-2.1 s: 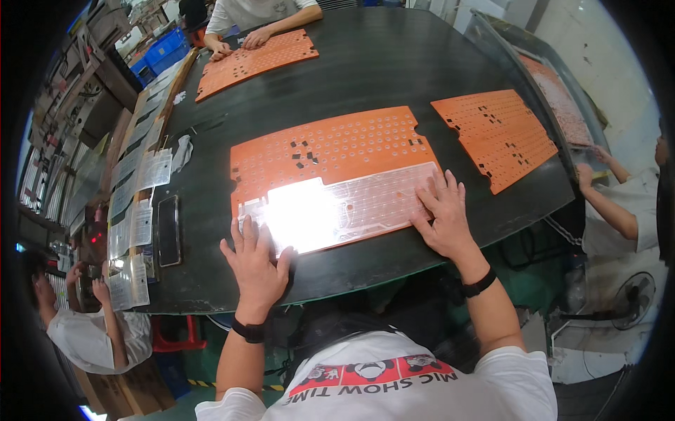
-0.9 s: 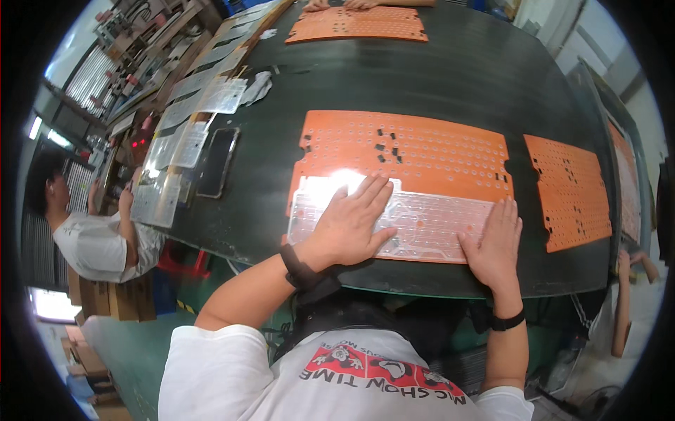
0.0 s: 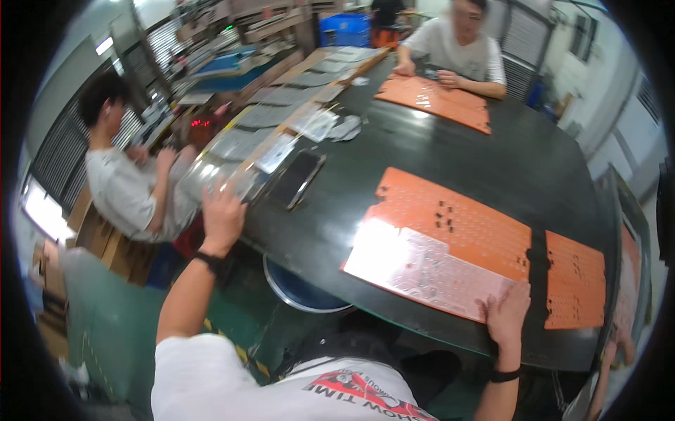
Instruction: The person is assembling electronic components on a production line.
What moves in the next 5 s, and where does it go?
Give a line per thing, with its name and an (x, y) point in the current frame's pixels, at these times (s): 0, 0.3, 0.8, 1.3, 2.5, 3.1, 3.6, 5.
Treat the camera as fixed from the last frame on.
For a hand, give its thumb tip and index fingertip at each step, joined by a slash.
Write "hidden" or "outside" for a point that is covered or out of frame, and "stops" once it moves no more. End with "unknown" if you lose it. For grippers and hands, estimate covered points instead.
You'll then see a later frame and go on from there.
clear keyboard circuit membrane: (430, 274) (429, 281) (446, 281) stops
clear keyboard circuit membrane: (218, 179) (219, 169) (432, 95) (477, 165) (455, 227) stops
left hand: (243, 208)/(236, 201) (220, 195)/(219, 197) (468, 16)/(449, 14) (393, 117)/(395, 123) (404, 236)/(395, 200) (404, 232)/(395, 200) (434, 262)/(434, 214) unknown
right hand: (489, 299)/(520, 282) (491, 305)/(519, 285) (469, 259)/(463, 253) (563, 240)/(555, 234) (518, 259)/(530, 246) (497, 266)/(511, 247) (492, 243)/(514, 225) (509, 274)/(503, 265)

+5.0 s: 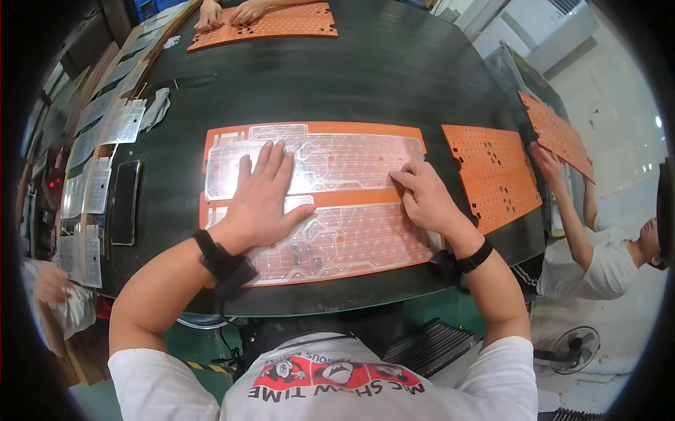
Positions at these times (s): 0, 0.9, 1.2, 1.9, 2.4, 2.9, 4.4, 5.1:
clear keyboard circuit membrane: (314, 163) (307, 164) (311, 165) (311, 163) (320, 157) (311, 161) (447, 85) (569, 266)
right hand: (409, 190)/(397, 182) (381, 165)/(409, 137) unknown

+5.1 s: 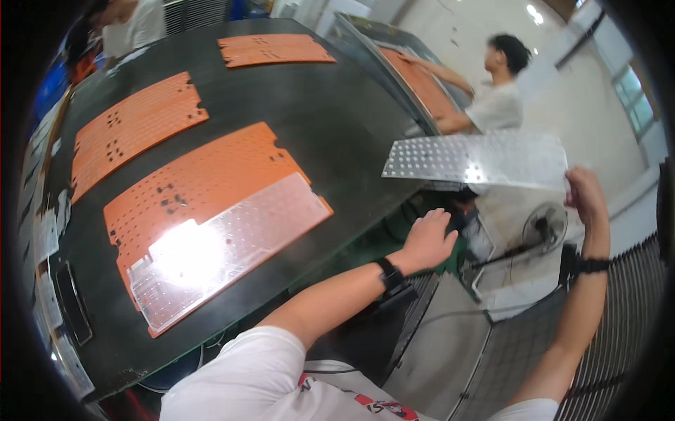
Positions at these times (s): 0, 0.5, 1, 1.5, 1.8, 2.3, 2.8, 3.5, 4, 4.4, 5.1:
clear keyboard circuit membrane: (227, 247) (227, 247) (227, 247) (227, 247) (227, 247) (227, 247) (227, 247) (224, 237) (348, 113) (491, 188) (407, 393)
clear keyboard circuit membrane: (477, 160) (445, 333) (442, 369) (457, 351) hidden hidden hidden hidden hidden hidden (478, 353)
left hand: (453, 237)/(446, 217) (425, 335)/(432, 317) (402, 294)/(419, 279) (296, 249)/(301, 220) (327, 297)/(326, 274) (318, 331)/(317, 302) (328, 339)/(324, 315) (337, 327)/(329, 312) (398, 299)/(399, 285) (459, 253)/(459, 225) (398, 376)/(400, 365)
right hand: (565, 171)/(565, 180) (468, 375)/(462, 378) (424, 401)/(422, 398) (435, 380)/(433, 381) (438, 337)/(436, 335) (196, 287)/(196, 269) (189, 194)/(200, 198) (156, 290)/(167, 281) (418, 32)/(427, 40) (587, 206)/(585, 216) outside

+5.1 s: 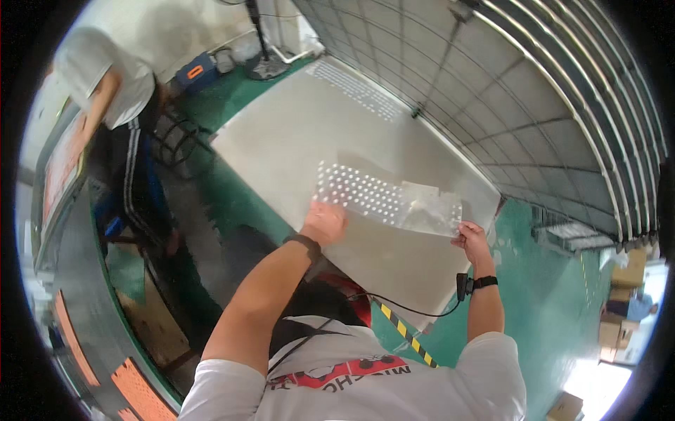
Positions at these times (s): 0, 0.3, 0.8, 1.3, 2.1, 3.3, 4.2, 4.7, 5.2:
clear keyboard circuit membrane: (388, 200) (448, 197) (442, 175) hidden hidden hidden hidden hidden hidden
orange perforated jig board: (142, 393) (142, 393) (142, 393) (142, 393) (129, 417) (76, 333) stops
orange perforated jig board: (129, 415) (129, 415) (129, 415) (129, 415) (129, 415) outside outside (179, 419) (179, 419)
left hand: (344, 230)/(335, 215) (276, 222)/(268, 192) (199, 264)/(185, 237) (193, 326)/(164, 310) outside outside unknown
right hand: (458, 223)/(454, 224) (481, 241)/(479, 241) (484, 220)/(482, 221) (347, 144)/(345, 144) (196, 412)/(171, 411) (147, 373)/(127, 378) (161, 407)/(147, 402) (126, 371)/(132, 379) (114, 350)/(118, 347)

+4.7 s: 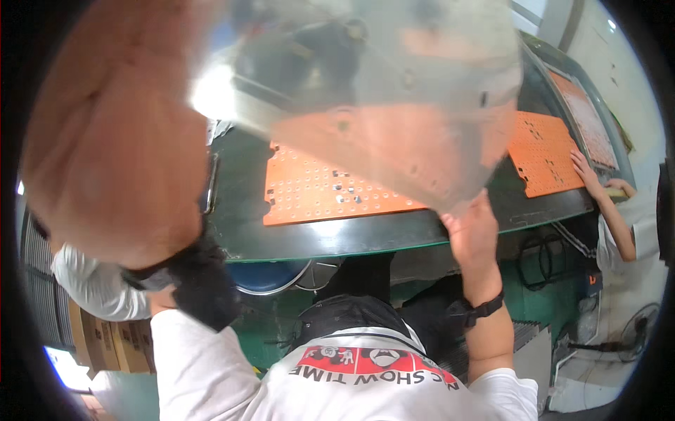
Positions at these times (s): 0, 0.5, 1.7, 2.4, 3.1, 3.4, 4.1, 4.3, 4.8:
clear keyboard circuit membrane: (369, 95) (362, 184) (369, 188) (369, 186) (361, 190) (363, 192) (352, 184) stops
clear keyboard circuit membrane: hidden hidden (156, 224) (156, 224) (156, 224) (156, 224) (156, 224) (145, 231) (148, 192)
left hand: (226, 14)/outside (262, 203)/(262, 206) (301, 217)/(285, 192) (336, 216)/(317, 189) (366, 198)/(356, 161) (361, 202)/(351, 162) (247, 216)/(234, 198) (189, 233)/(177, 232) (148, 200)/(147, 199)
right hand: (479, 190)/(461, 179) (488, 172)/(482, 172) (471, 182)/(472, 186) (420, 186)/(434, 164) (419, 192)/(450, 155) unknown

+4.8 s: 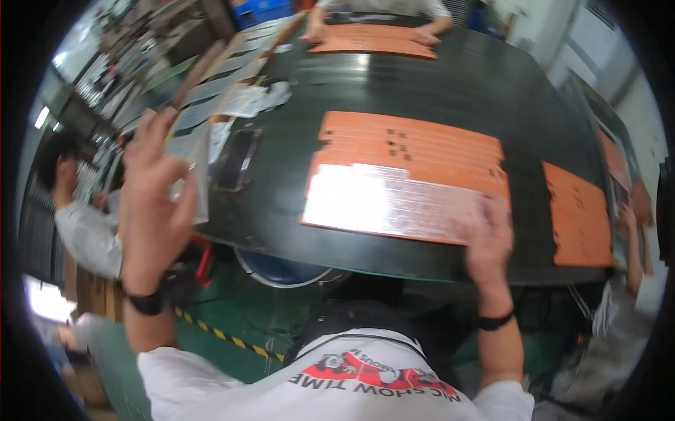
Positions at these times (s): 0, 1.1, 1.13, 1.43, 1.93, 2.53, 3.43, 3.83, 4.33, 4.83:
clear keyboard circuit membrane: (188, 168) (421, 148) (421, 148) (418, 149) (418, 148) (418, 149) (424, 165) stops
left hand: (185, 175)/(184, 174) (325, 145)/(325, 151) (324, 145)/(324, 150) (324, 145)/(322, 150) (363, 173)/(349, 141) (365, 173)/(351, 142) (438, 209)/(424, 166) (453, 191)/(449, 151) (436, 180)/(418, 138) (403, 178)/(397, 138)
right hand: (469, 223)/(480, 203) (519, 173)/(511, 173) (517, 172)/(510, 172) (512, 172)/(508, 172) (505, 177)/(505, 178) (492, 177)/(499, 162) (468, 180)/(484, 155) (476, 180)/(499, 158) stops

